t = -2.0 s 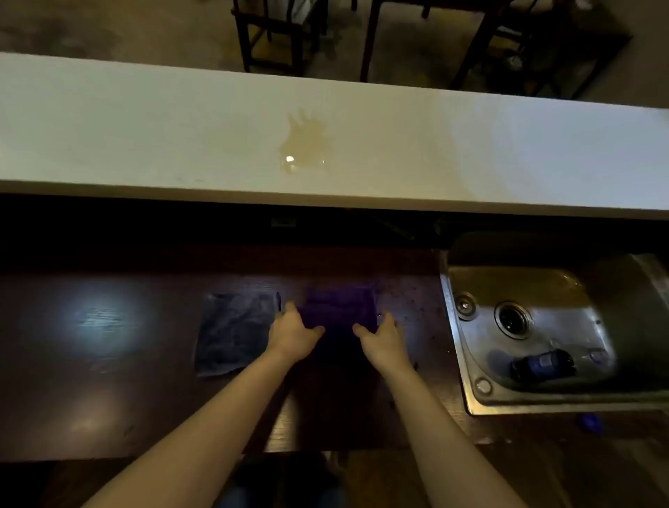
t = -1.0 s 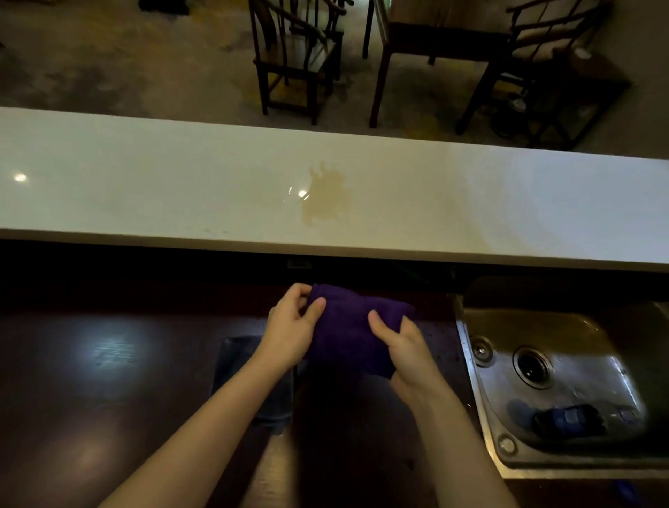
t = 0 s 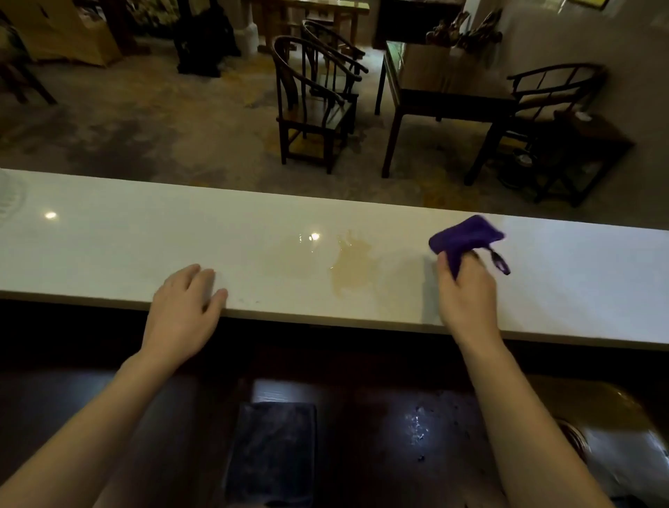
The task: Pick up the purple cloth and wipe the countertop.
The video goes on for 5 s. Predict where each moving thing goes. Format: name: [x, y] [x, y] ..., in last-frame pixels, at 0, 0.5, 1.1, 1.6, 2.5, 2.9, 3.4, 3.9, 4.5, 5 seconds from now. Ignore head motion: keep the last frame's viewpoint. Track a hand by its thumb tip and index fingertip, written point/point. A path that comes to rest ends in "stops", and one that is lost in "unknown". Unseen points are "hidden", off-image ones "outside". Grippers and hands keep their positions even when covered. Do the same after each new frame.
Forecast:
purple cloth: [466, 241] [364, 268] [269, 261] [373, 249] [350, 224] [268, 235] [280, 277] [407, 254] [379, 229] [270, 222]
left hand: [220, 294]/[207, 280] [222, 297]/[208, 276] [224, 295]/[210, 275] [224, 297]/[209, 280] [224, 298]/[209, 276] [226, 298]/[208, 273] [229, 303]/[204, 270] stops
right hand: [441, 253]/[435, 257] [328, 277]/[337, 275] [245, 292]/[243, 268] [351, 263]/[354, 248] [317, 227]/[323, 226] [235, 248]/[241, 241] [265, 305]/[264, 284] [385, 263]/[389, 251] [342, 231]/[351, 225] [235, 233]/[242, 226]

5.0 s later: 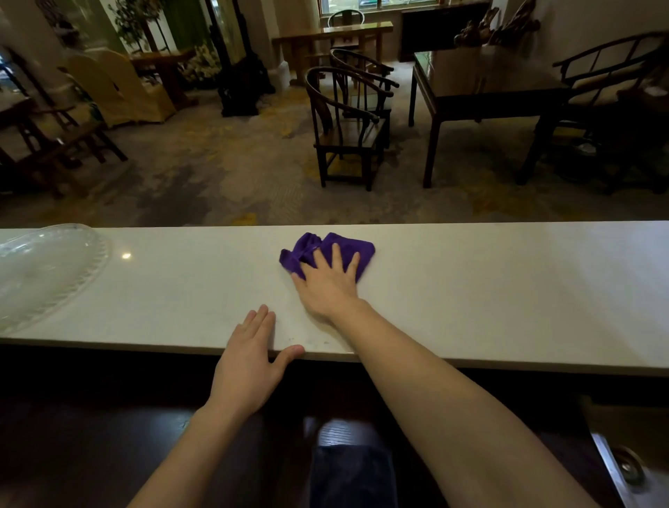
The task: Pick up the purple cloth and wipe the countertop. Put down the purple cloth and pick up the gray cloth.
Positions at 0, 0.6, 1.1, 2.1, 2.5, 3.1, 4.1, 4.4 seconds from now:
purple cloth: [328, 257] [323, 309] [326, 322] [470, 493] outside outside outside outside
gray cloth: [352, 478] [352, 478] [352, 478] [352, 478] [352, 478] [352, 478] [347, 489] [340, 455]
left hand: [299, 343]/[268, 308] [299, 348]/[272, 307] [316, 348]/[284, 309] [426, 441]/[422, 409] [446, 490]/[428, 436] [415, 488]/[400, 453] [316, 464]/[313, 466] [304, 428]/[303, 423]
right hand: [295, 271]/[300, 262] [300, 342]/[296, 316] [342, 300]/[329, 309] [471, 452]/[467, 429] [495, 495]/[494, 452] [491, 506]/[511, 463] [357, 478]/[364, 471] [349, 444]/[347, 426]

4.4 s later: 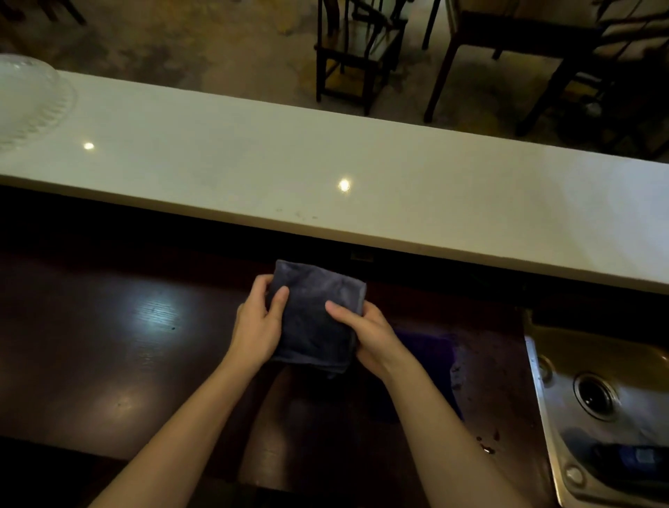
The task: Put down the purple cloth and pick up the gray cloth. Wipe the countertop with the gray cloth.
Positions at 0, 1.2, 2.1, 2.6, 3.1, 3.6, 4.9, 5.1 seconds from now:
gray cloth: [315, 316] [538, 192] [307, 209] [305, 177] [350, 155] [465, 166] [316, 185] [338, 197]
left hand: [285, 289]/[283, 286] [279, 225]/[268, 201] [255, 231]/[249, 192] [264, 228]/[251, 190] [265, 228]/[256, 203] [264, 230]/[257, 204] [272, 223]/[257, 203] [277, 224]/[255, 206]
right hand: [324, 305]/[324, 295] [540, 219]/[551, 179] [277, 238]/[275, 192] [277, 196]/[277, 156] [331, 163]/[333, 136] [445, 170]/[451, 146] [298, 219]/[282, 180] [328, 231]/[312, 191]

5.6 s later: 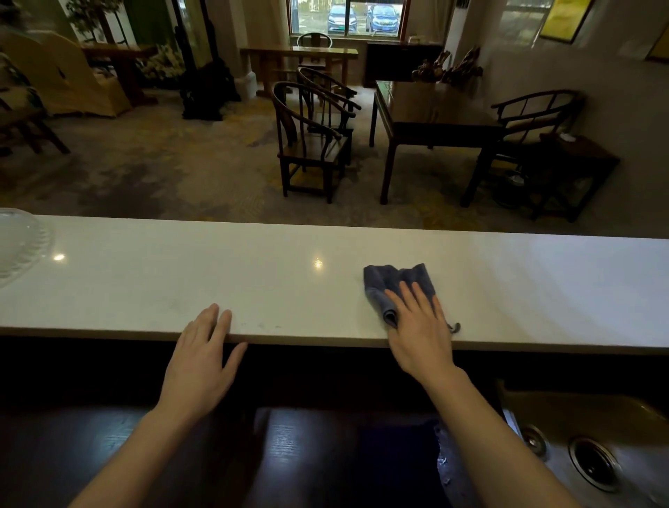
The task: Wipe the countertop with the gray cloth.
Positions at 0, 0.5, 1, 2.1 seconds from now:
gray cloth: [401, 294] [353, 273] [260, 275] [291, 463]
left hand: [243, 344]/[223, 317] [242, 346]/[225, 311] [248, 326]/[222, 296] [269, 440]/[273, 440]
right hand: [391, 318]/[390, 284] [321, 279]/[329, 258] [260, 274]/[255, 277] [315, 440]/[318, 433]

